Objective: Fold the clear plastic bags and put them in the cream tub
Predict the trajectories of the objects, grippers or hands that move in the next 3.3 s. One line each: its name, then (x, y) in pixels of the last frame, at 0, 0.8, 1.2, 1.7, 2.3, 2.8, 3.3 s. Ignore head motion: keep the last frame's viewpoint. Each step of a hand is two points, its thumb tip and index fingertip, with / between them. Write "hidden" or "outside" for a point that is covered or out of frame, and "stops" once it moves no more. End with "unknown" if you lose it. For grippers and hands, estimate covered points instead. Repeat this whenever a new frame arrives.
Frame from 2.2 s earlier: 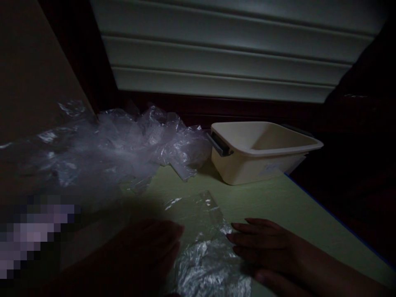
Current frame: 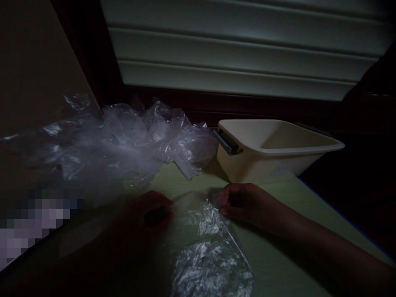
clear plastic bag: (205, 247) (202, 255) (200, 255) (201, 254) (202, 256) stops
left hand: (170, 212)/(172, 212) (165, 214)/(174, 221) (158, 217)/(172, 224) (179, 236)/(186, 236) (176, 238)/(183, 237) (179, 249)/(186, 236) (175, 259)/(181, 240)
right hand: (220, 214)/(224, 211) (226, 217)/(218, 233) (228, 234)/(219, 244) (235, 223)/(205, 214) (227, 234)/(210, 240) (223, 233)/(206, 224) (249, 267)/(219, 221)

